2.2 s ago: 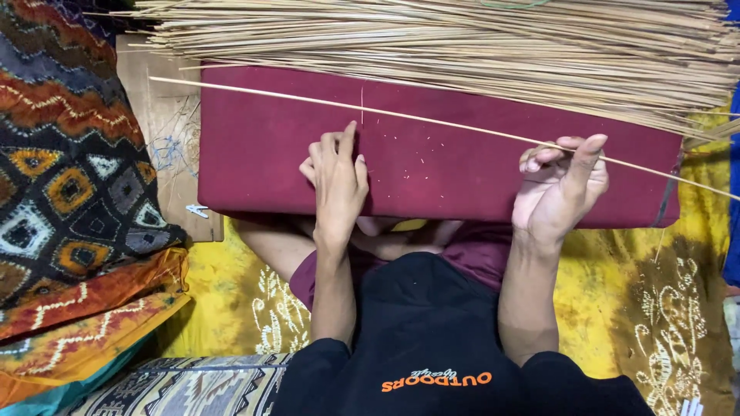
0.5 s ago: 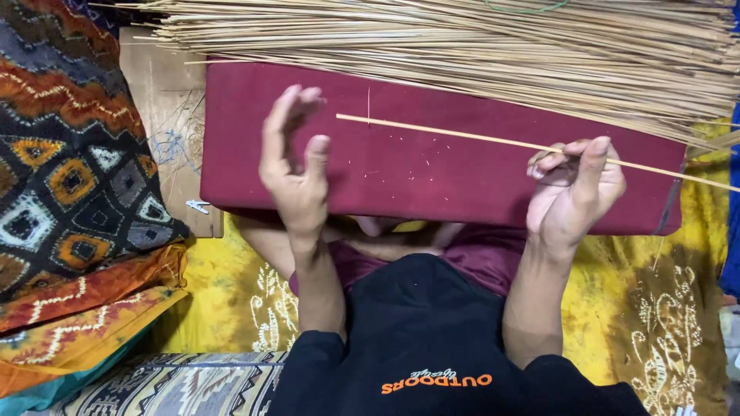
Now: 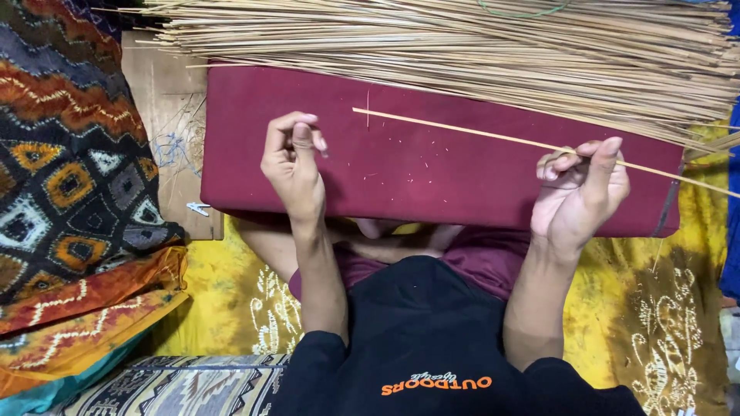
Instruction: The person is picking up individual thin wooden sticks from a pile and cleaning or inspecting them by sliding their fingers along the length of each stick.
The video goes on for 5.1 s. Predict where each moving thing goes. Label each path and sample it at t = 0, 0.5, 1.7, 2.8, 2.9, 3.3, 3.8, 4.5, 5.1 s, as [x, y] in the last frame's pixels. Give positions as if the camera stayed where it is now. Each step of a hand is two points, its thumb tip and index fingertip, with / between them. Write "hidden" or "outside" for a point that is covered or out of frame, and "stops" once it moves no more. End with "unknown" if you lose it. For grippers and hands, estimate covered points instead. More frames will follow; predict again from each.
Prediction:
long thin wooden stick: [546, 147] [543, 147] [526, 153] [496, 163] [494, 163] [499, 162] [510, 157] [489, 169] [479, 169]
left hand: [305, 123]/[314, 120] [354, 133]/[338, 90] [335, 152]/[325, 108] [406, 165]/[405, 164] [404, 161]/[410, 158] [413, 162]/[421, 166] [413, 170]/[402, 118] [426, 165]/[436, 163] [421, 160]/[427, 157]
right hand: [617, 151]/[585, 153] [607, 147]/[576, 152] [569, 143]/[545, 149] [502, 156]/[483, 162] [502, 152]/[485, 160] [511, 150]/[498, 163] [538, 144]/[521, 155] [464, 171]/[470, 170] [485, 166]/[475, 166]

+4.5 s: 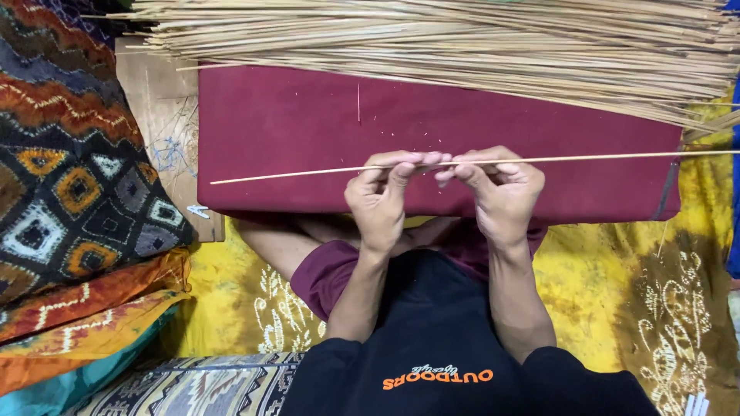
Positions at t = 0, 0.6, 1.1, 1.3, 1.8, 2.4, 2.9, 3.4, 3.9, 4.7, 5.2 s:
long thin wooden stick: [476, 162] [466, 162] [470, 161] [472, 162] [471, 161] [469, 167] [473, 159] [459, 166] stops
left hand: [412, 160]/[423, 158] [406, 155]/[413, 152] [431, 167]/[434, 170] [425, 171]/[428, 176] [399, 172]/[409, 147] [391, 162]/[409, 164] [415, 159]/[422, 157] [403, 160]/[415, 162] [402, 171]/[416, 168] [400, 174]/[413, 173] [405, 176]/[419, 178]
right hand: [452, 165]/[459, 163] [472, 159]/[462, 159] [489, 153]/[476, 157] [500, 152]/[485, 157] [516, 145]/[508, 158] [451, 172]/[444, 174] [500, 149]/[484, 154] [458, 170]/[458, 166] [479, 164]/[460, 165] [461, 173]/[451, 159] [451, 176]/[449, 168]

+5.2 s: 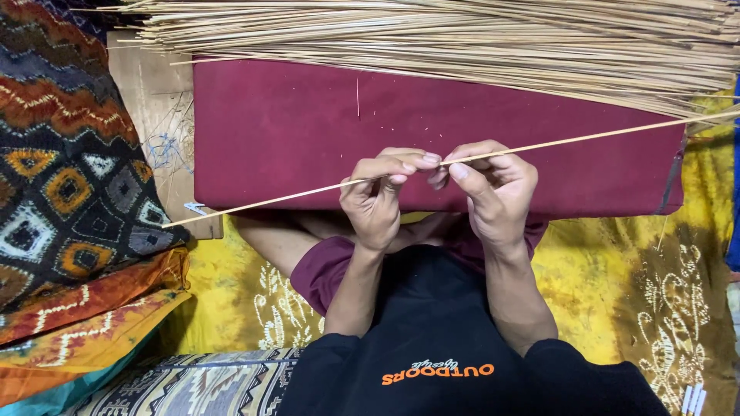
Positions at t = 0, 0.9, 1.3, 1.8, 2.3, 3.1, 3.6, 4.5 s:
long thin wooden stick: [453, 161] [463, 160] [460, 167] [458, 163] [464, 165] [464, 171] [454, 166] [449, 169]
left hand: [403, 170]/[418, 172] [416, 173]/[427, 185] [405, 177]/[419, 183] [402, 178]/[413, 184] [410, 183]/[421, 190] [404, 185]/[419, 188] [384, 180]/[396, 178] [391, 171]/[400, 171]
right hand: [451, 169]/[448, 161] [461, 167]/[457, 171] [456, 173]/[454, 177] [449, 176]/[448, 167] [456, 175]/[456, 180] [453, 175]/[457, 181] [444, 180]/[438, 164] [449, 175]/[440, 172]

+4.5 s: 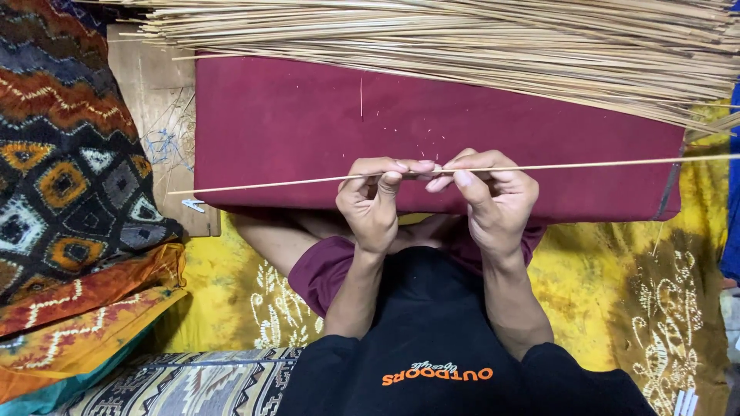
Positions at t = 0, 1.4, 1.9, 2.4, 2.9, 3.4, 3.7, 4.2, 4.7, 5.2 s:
left hand: [397, 170]/[406, 170] [396, 173]/[413, 175] [400, 175]/[414, 177] [406, 184]/[419, 186] [409, 186]/[422, 189] [391, 185]/[405, 186] [382, 183]/[396, 181] [383, 182]/[395, 180] [393, 183]/[404, 184] [408, 187]/[418, 194]
right hand: [456, 175]/[446, 172] [466, 172]/[463, 158] [462, 166]/[463, 157] [460, 173]/[466, 180] [461, 176]/[472, 185] [457, 180]/[454, 164] [479, 174]/[471, 159] [471, 172]/[469, 163] [471, 169]/[471, 163] [488, 174]/[489, 183]

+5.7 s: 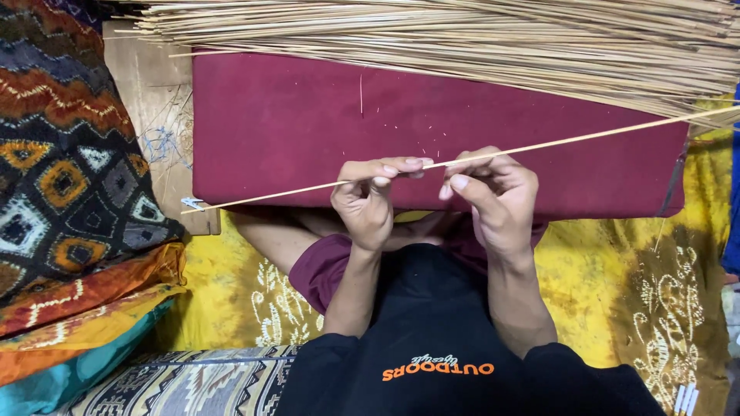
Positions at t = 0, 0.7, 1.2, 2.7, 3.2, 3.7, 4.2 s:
long thin wooden stick: [460, 161] [457, 162] [458, 168] [448, 155] [447, 161] [440, 165] [430, 161]
left hand: [382, 179]/[396, 177] [391, 177]/[402, 177] [395, 181]/[406, 178] [419, 161]/[417, 151] [411, 163]/[418, 160] [429, 163]/[417, 166] [425, 162]/[409, 157]
right hand: [453, 183]/[453, 174] [464, 168]/[463, 167] [462, 166]/[462, 175] [493, 152]/[474, 156] [506, 153]/[488, 159] [487, 166]/[468, 168] [500, 161]/[479, 160]

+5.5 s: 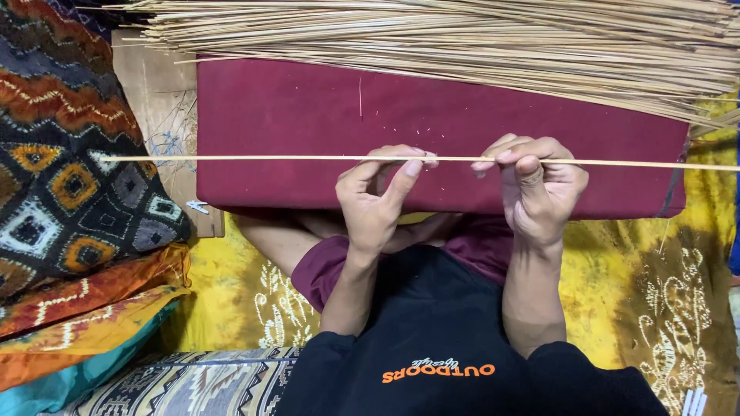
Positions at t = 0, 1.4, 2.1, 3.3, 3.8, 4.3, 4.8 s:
long thin wooden stick: [423, 158] [408, 156] [408, 155] [412, 140] [411, 139] [405, 142] [395, 137]
left hand: [427, 161]/[426, 155] [432, 160]/[433, 165] [437, 162]/[435, 154] [452, 188]/[446, 194] [439, 158]/[443, 154] [443, 152]/[441, 157] [431, 165]/[425, 171]
right hand: [527, 160]/[504, 164] [521, 154]/[500, 161] [528, 155]/[506, 160] [531, 148]/[507, 152] [509, 159]/[490, 156] [501, 159]/[482, 157] [528, 151]/[505, 153]

